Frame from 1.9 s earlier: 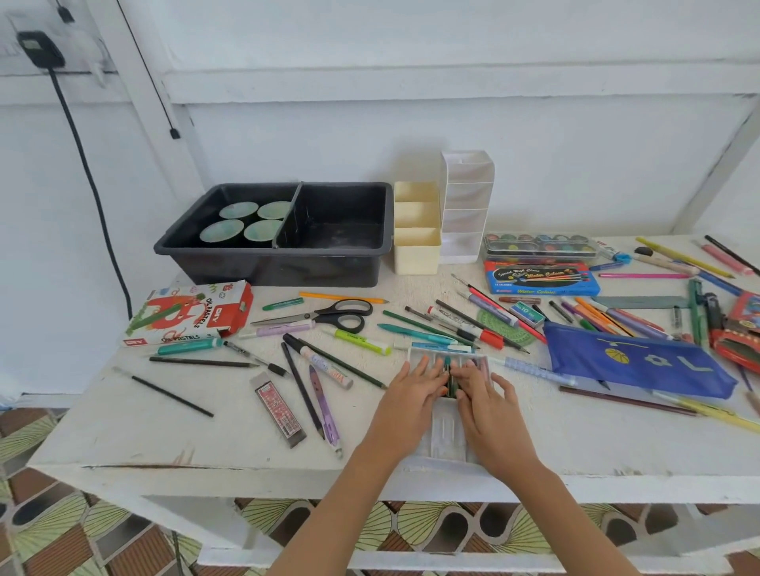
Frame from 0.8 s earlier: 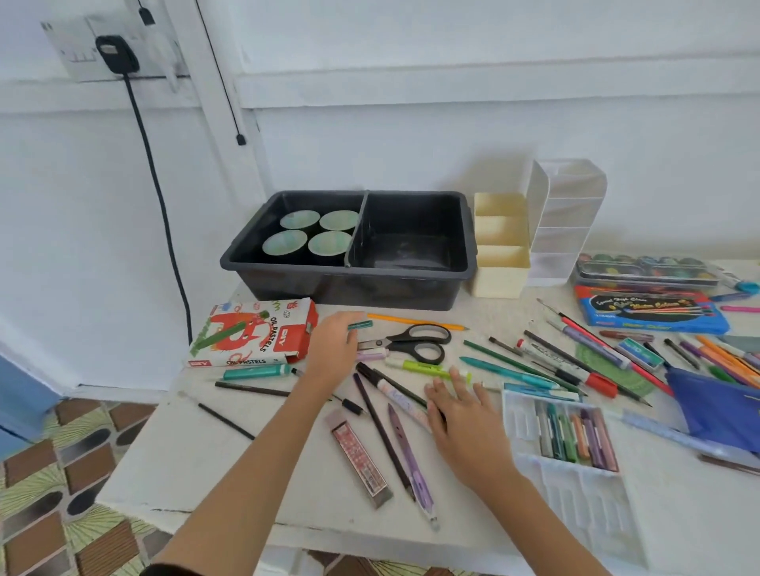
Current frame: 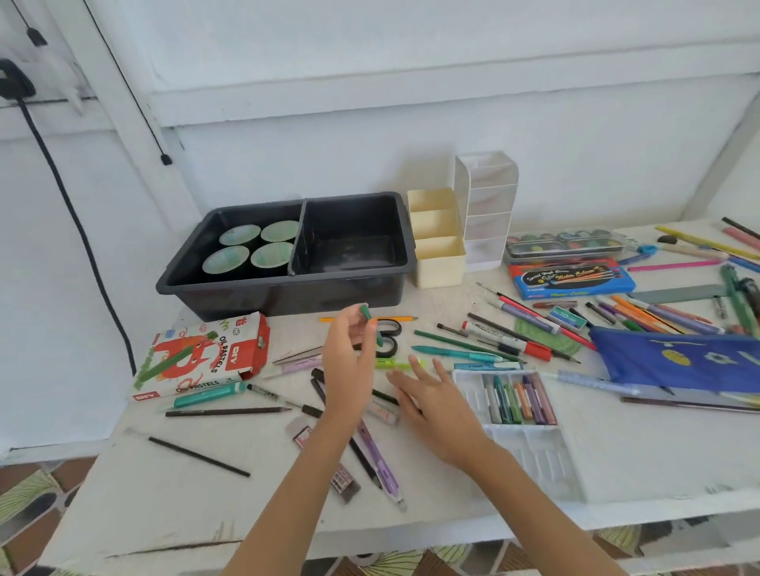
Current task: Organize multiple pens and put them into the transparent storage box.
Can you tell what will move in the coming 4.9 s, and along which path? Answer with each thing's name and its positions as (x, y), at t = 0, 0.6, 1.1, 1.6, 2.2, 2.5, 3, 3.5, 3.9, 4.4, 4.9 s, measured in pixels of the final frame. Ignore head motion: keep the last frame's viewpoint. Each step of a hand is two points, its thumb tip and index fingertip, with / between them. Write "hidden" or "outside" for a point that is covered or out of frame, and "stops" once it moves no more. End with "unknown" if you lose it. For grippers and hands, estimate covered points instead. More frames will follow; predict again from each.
green oil pastel: (369, 319) (482, 397) (482, 388) hidden hidden hidden (484, 397) stops
brown oil pastel: (555, 304) (555, 304) (555, 304) (555, 304) (555, 304) (555, 304) (555, 304) (541, 305) (532, 294) (484, 337) (472, 391)
left hand: (370, 319)/(366, 304) (485, 411)/(489, 398) (477, 413)/(487, 396) (511, 419)/(489, 387) (507, 412)/(492, 410) (523, 397)/(509, 369) (454, 358)/(438, 338) (453, 358)/(443, 338) (450, 360)/(441, 337) (522, 418)/(454, 357) (544, 500)/(469, 382)
right hand: (400, 381)/(385, 365) (543, 416)/(530, 380) (542, 415)/(527, 380) (536, 411)/(525, 381) (525, 411)/(507, 378) (558, 403)/(539, 377) (605, 301)/(583, 300) (554, 300)/(553, 302) (549, 297)/(545, 287) (478, 328)/(472, 311) (459, 388)/(463, 369)

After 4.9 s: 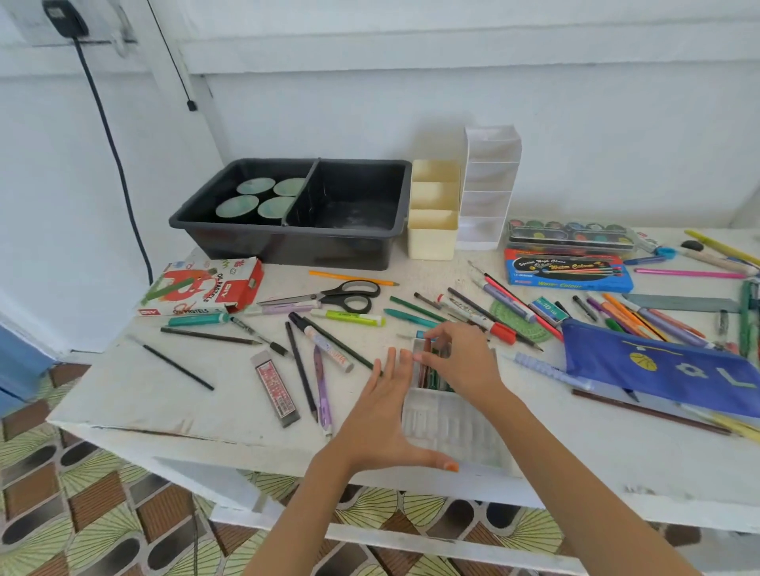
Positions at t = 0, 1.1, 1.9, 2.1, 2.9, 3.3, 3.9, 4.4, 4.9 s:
blue pencil pouch: (663, 366) (663, 366) (644, 367) (640, 366) (456, 278) (447, 293) stops
ochre oil pastel: hidden hidden hidden hidden (651, 385) (651, 385) (651, 385) (651, 385) (674, 401)
left hand: (455, 460)/(416, 345) (454, 458)/(406, 345) (604, 353)/(582, 321) (607, 344)/(586, 324) (409, 265)/(397, 252) (470, 281)/(467, 259) (709, 365)/(697, 353) (682, 386)/(691, 360) (666, 403)/(692, 392)
right hand: (413, 351)/(422, 336) (434, 371)/(433, 338) (737, 384)/outside (745, 372)/outside (532, 285)/(529, 270) (565, 292)/(558, 275) outside/(742, 322) (750, 332)/(724, 322) (692, 319)/(682, 318)

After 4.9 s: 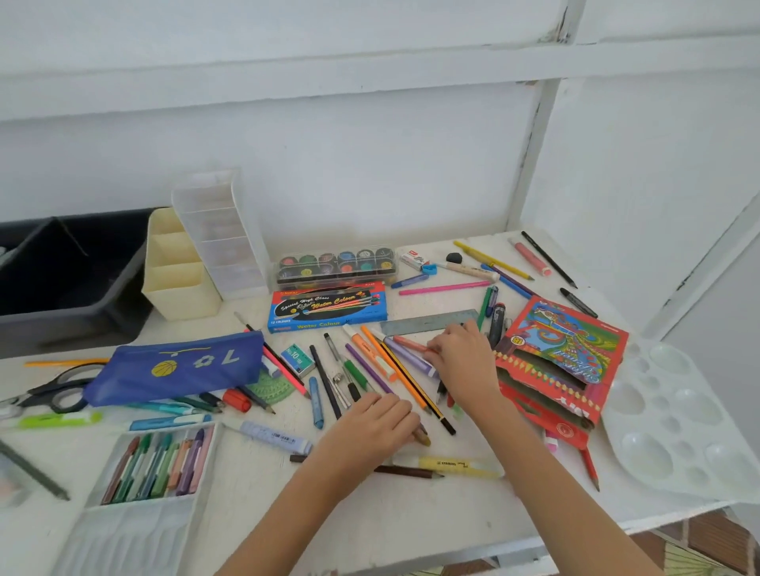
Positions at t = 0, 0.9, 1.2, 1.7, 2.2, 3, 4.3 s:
ochre oil pastel: (416, 432) (229, 428) (139, 498) (129, 551) (158, 550) hidden (162, 557)
orange-red oil pastel: (411, 344) (272, 432) (197, 505) (168, 548) (168, 550) (169, 536) (167, 543)
left hand: (399, 441)/(413, 426) (209, 422)/(201, 387) (121, 495)/(114, 459) (127, 540)/(116, 507) (156, 538)/(158, 494) (149, 549)/(189, 501) (402, 459)/(395, 397)
right hand: (427, 342)/(428, 339) (272, 416)/(282, 396) (200, 484)/(209, 460) (160, 537)/(168, 497) (171, 544)/(166, 520) (162, 564)/(168, 525) (474, 492)/(448, 474)

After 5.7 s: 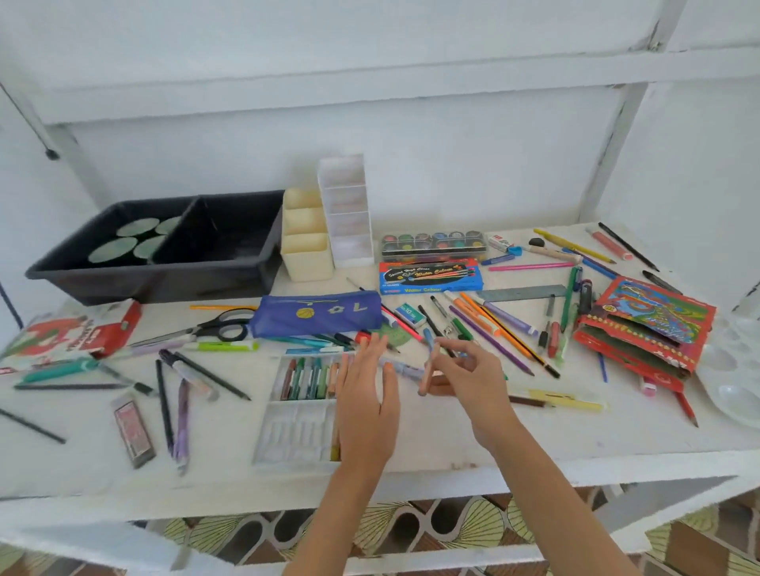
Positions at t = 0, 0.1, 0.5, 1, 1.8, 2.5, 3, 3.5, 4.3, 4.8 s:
peach oil pastel: (429, 368) (391, 368) (294, 367) (274, 375) stops
light blue oil pastel: (429, 338) (429, 338) (429, 338) (429, 338) (429, 338) (429, 338) (428, 353) (505, 305) (454, 327) (398, 366)
dark red oil pastel: (553, 338) (553, 338) (553, 338) (553, 338) (553, 338) (553, 338) (553, 338) (546, 349) (529, 334) (517, 333)
clear pen with black grip: (547, 323) (547, 323) (547, 323) (547, 323) (547, 323) (547, 323) (547, 323) (547, 323) (517, 310) (518, 321)
left hand: (388, 362)/(387, 333) (335, 370)/(334, 342) (261, 405)/(256, 367) (252, 412)/(255, 369) (263, 410)/(268, 383) (375, 355)/(392, 333) (396, 387)/(426, 364) (508, 309)/(510, 305) (454, 319)/(455, 315) (397, 357)/(399, 351)
right hand: (434, 353)/(435, 342) (397, 355)/(399, 343) (302, 364)/(311, 342) (275, 372)/(284, 351) (247, 396)/(269, 359) (409, 368)/(398, 355) (504, 337)/(485, 326) (550, 318)/(551, 331) (534, 320)/(552, 317) (503, 329)/(511, 347)

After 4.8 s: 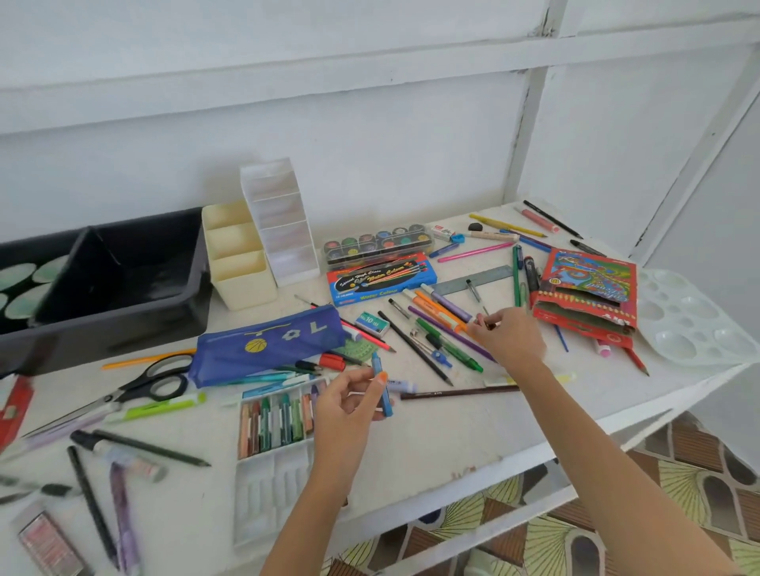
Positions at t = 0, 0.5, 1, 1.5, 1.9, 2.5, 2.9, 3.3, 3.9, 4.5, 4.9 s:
light blue oil pastel: (381, 385) (338, 402) (286, 471) (275, 494) (292, 497) (292, 488) (292, 481) stops
dark red oil pastel: (484, 322) (424, 332) (325, 444) (310, 476) stops
left hand: (380, 376)/(381, 369) (341, 393)/(326, 357) (293, 480)/(284, 445) (287, 508)/(276, 477) (308, 493)/(301, 467) (293, 518)/(306, 463) (295, 504)/(306, 474) (307, 486)/(310, 495) (427, 334)/(424, 330) (471, 236)/(470, 232) (463, 239)/(460, 228)
right hand: (472, 320)/(482, 336) (418, 331)/(417, 332) (325, 445)/(329, 421) (303, 516)/(308, 489) (321, 498)/(309, 481) (332, 502)/(316, 471) (330, 503)/(318, 472) (330, 499)/(315, 468) (476, 348)/(455, 336) (530, 244)/(519, 239) (514, 246)/(518, 243)

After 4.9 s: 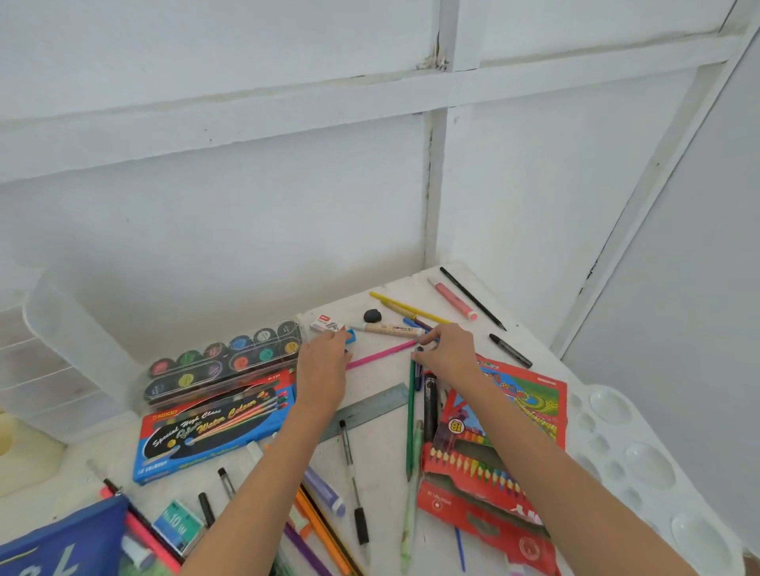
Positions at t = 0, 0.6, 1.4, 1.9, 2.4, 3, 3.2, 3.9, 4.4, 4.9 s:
blue oil pastel: hidden (318, 384) outside outside outside outside outside outside outside hidden
dark indigo oil pastel: (414, 325) (394, 352) outside outside outside outside outside outside hidden hidden
left hand: (348, 343)/(347, 324) (298, 359)/(302, 355) outside outside outside outside outside outside outside (371, 575)/(375, 519)
right hand: (416, 350)/(422, 341) (390, 339)/(394, 333) outside outside outside outside outside outside outside outside/(432, 565)

